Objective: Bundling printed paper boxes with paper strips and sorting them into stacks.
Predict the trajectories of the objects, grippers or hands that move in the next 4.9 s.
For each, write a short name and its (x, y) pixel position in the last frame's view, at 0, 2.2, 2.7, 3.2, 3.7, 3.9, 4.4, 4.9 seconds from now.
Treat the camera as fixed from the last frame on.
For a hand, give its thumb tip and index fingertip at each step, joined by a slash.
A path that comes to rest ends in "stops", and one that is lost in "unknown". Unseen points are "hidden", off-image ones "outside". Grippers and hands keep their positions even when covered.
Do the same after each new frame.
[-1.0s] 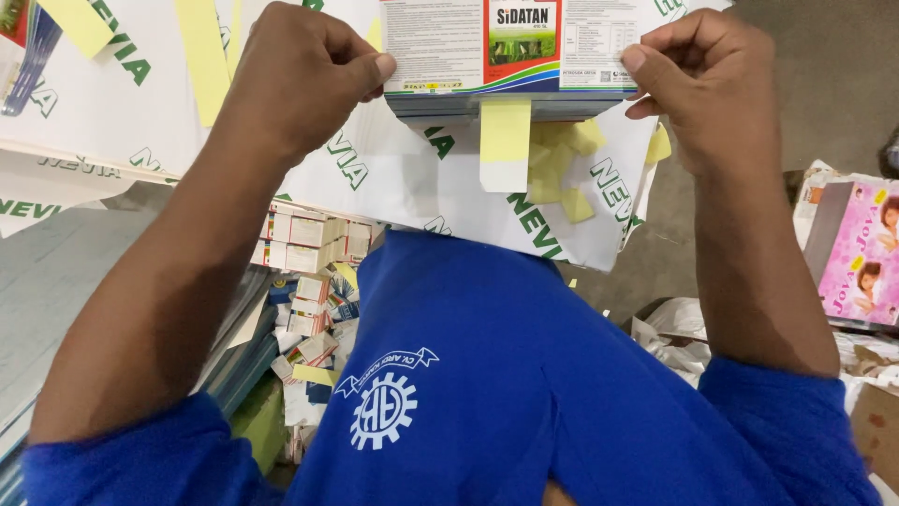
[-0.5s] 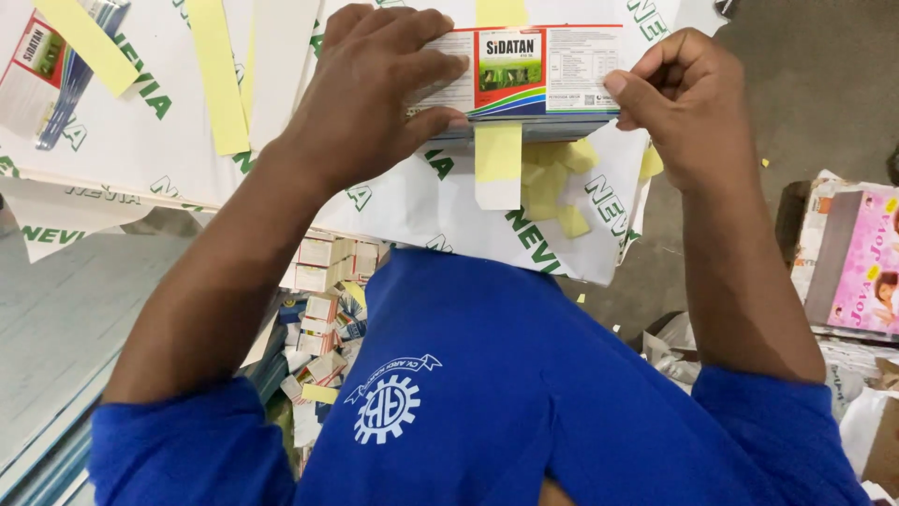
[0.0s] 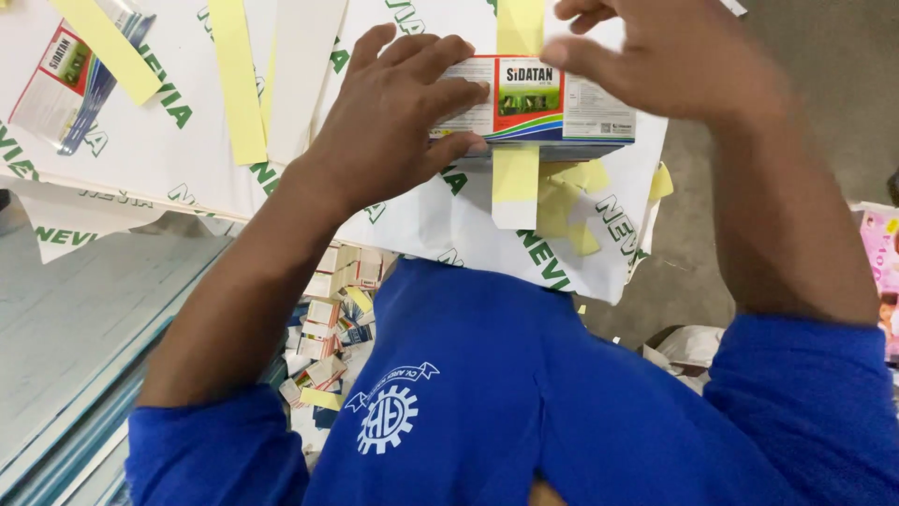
yellow and white paper strip: (514, 180) (514, 180) (503, 122) (488, 40) (493, 101) (492, 103) (496, 105) (511, 104)
left hand: (476, 149)/(478, 91) (465, 151)/(467, 96) (461, 152)/(460, 102) (464, 153)/(461, 100) (474, 145)/(457, 109) (469, 153)/(454, 113) (469, 150)/(449, 115) (477, 158)/(485, 113)
right hand: (550, 60)/(564, 0) (589, 58)/(609, 33) unknown

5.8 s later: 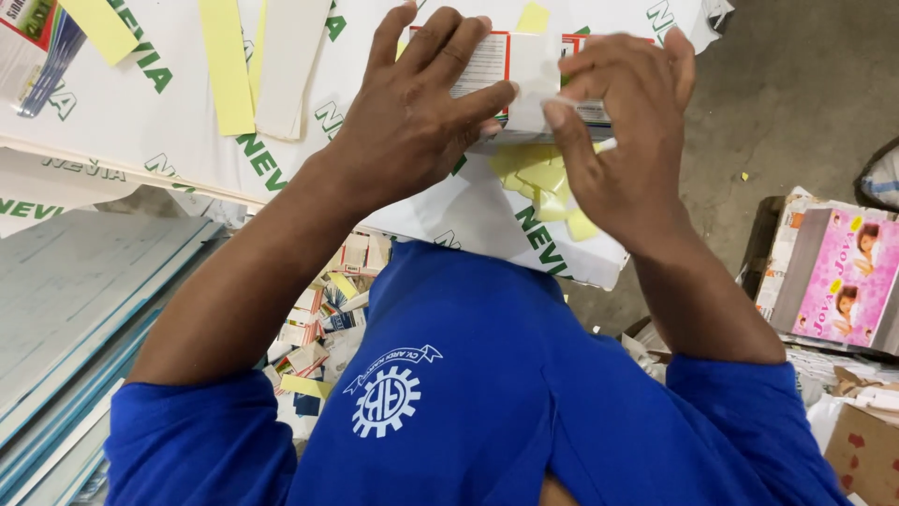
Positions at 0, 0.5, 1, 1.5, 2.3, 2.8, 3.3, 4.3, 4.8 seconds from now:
yellow and white paper strip: (534, 87) (537, 87) (539, 85) (543, 89) (507, 66) stops
yellow and white paper strip: (228, 65) (228, 65) (228, 65) (228, 65) (228, 65) (127, 35) (108, 11) outside (797, 50)
left hand: (487, 127)/(500, 95) (483, 131)/(500, 98) (495, 136)/(495, 98) (503, 125)/(525, 89) (205, 94)/(176, 93) (206, 102)/(181, 111) (261, 111)/(222, 110) (171, 81)/(168, 82) (463, 184)/(467, 167)
right hand: (546, 104)/(567, 104) (554, 73)/(569, 76) (549, 76)/(565, 68) (514, 48)/outside (653, 139)/(670, 127) (616, 171)/(626, 161) (596, 190)/(607, 175) (561, 228)/(564, 204) (501, 188)/(487, 179)

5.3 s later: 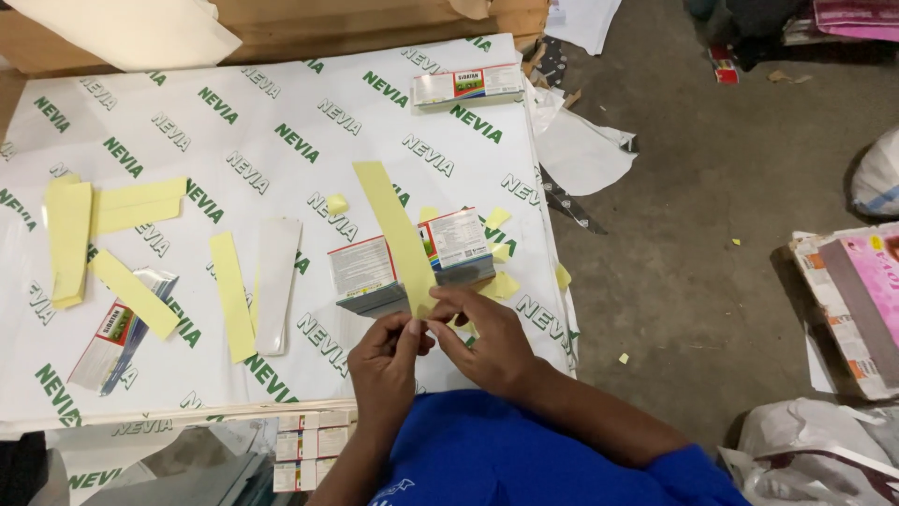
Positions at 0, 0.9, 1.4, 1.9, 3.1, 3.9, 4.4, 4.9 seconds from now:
yellow and white paper strip: (398, 236) (385, 240) (362, 279) (390, 253) (414, 258) (421, 265) (424, 250) (447, 257)
small yellow backing paper scrap: hidden hidden hidden hidden (442, 300) (495, 277) hidden hidden
left hand: (414, 326)/(417, 321) (445, 337)/(449, 332) (446, 325)/(446, 317) (431, 314)/(431, 307) (425, 328)/(420, 328) (408, 298)/(417, 314) (384, 294)/(412, 318) (335, 344)/(369, 355)
right hand: (433, 328)/(435, 291) (458, 325)/(467, 300) (465, 309)/(474, 298) (445, 308)/(455, 271) (442, 310)/(439, 301) (498, 275)/(498, 275) (540, 214)/(543, 214) (492, 80)/(502, 68)

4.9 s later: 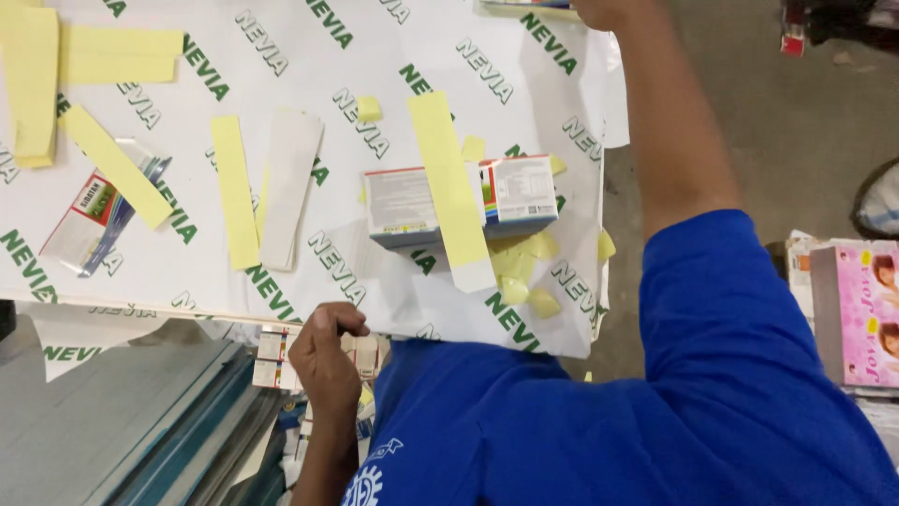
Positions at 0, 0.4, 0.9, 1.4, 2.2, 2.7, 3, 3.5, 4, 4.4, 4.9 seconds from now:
stack of Sidatan printed labels: (527, 6) (545, 11) (548, 13) (552, 11) (460, 148) (487, 172) (451, 208) (485, 216) stops
left hand: (317, 310)/(355, 325) (289, 314)/(322, 323) (292, 306)/(322, 316) (290, 303)/(316, 313) (405, 250)/(391, 226) (437, 265)/(421, 213) (379, 242)/(305, 194) (400, 243)/(384, 204) (392, 249)/(354, 204) (380, 246)/(351, 202) (366, 240)/(360, 217)
right hand: outside (552, 30)/outside (554, 39)/outside (557, 43)/outside (497, 188)/(499, 125) (517, 215)/(532, 156) (478, 231)/(480, 183) (543, 230)/(570, 156) (581, 213)/(589, 171) (579, 216)/(583, 183) (581, 214)/(577, 199)

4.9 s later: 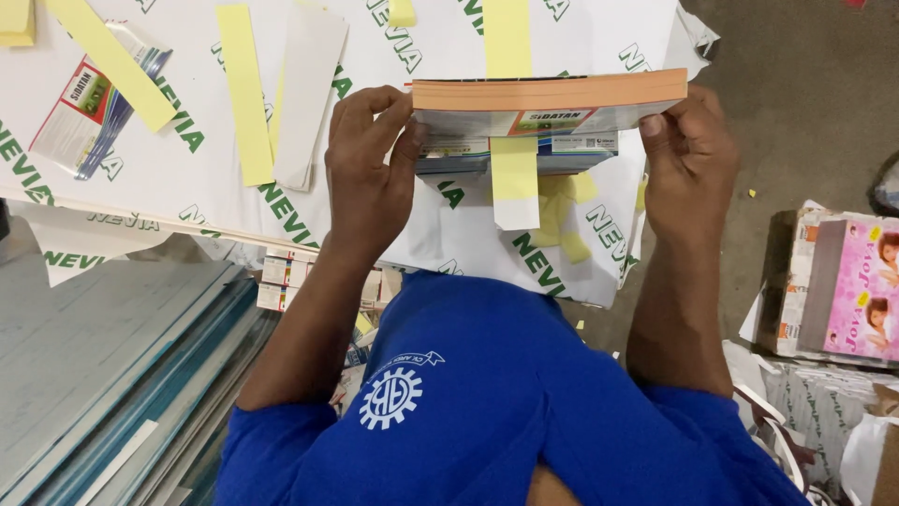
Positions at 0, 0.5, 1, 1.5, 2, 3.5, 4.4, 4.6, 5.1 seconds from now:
yellow and white paper strip: (513, 155) (513, 155) (513, 155) (513, 155) (513, 155) hidden (513, 99) stops
stack of Sidatan printed labels: (548, 105) (517, 105) (509, 105) (512, 98) (518, 100) (508, 102) stops
left hand: (415, 121)/(411, 94) (403, 125)/(400, 133) (401, 121)/(396, 131) (405, 114)/(376, 84) (419, 161)/(448, 23) (473, 160)/(480, 107) (475, 151)/(465, 116) (474, 152)/(466, 113) (472, 150)/(482, 110)
right hand: (649, 115)/(645, 99) (633, 112)/(635, 96) (616, 112)/(618, 102) (625, 106)/(648, 89) (588, 160)/(566, 24) unknown

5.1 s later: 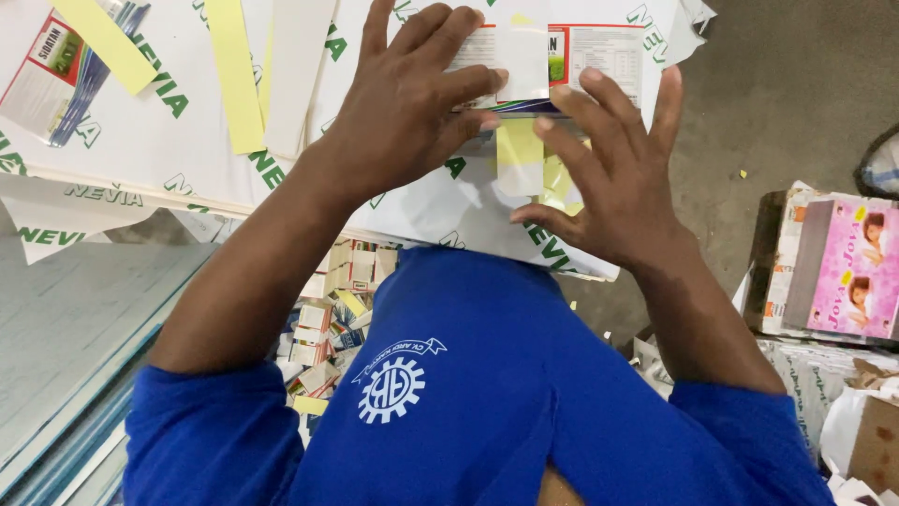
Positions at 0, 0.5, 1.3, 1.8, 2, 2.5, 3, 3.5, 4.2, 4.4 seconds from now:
yellow and white paper strip: (521, 70) (531, 81) (527, 79) (531, 79) (533, 79) (530, 114) (527, 117) (528, 121) (526, 86) (530, 83)
stack of Sidatan printed labels: (527, 69) (527, 69) (530, 76) (541, 79) stops
right hand: (525, 202)/(541, 133) (538, 92)/(560, 81) (565, 161)/(591, 29) (605, 145)/outside (603, 151)/outside (553, 134)/(523, 142) (529, 147)/(518, 142) (534, 156)/(521, 157) (549, 125)/(543, 106) (548, 120)/(545, 109)

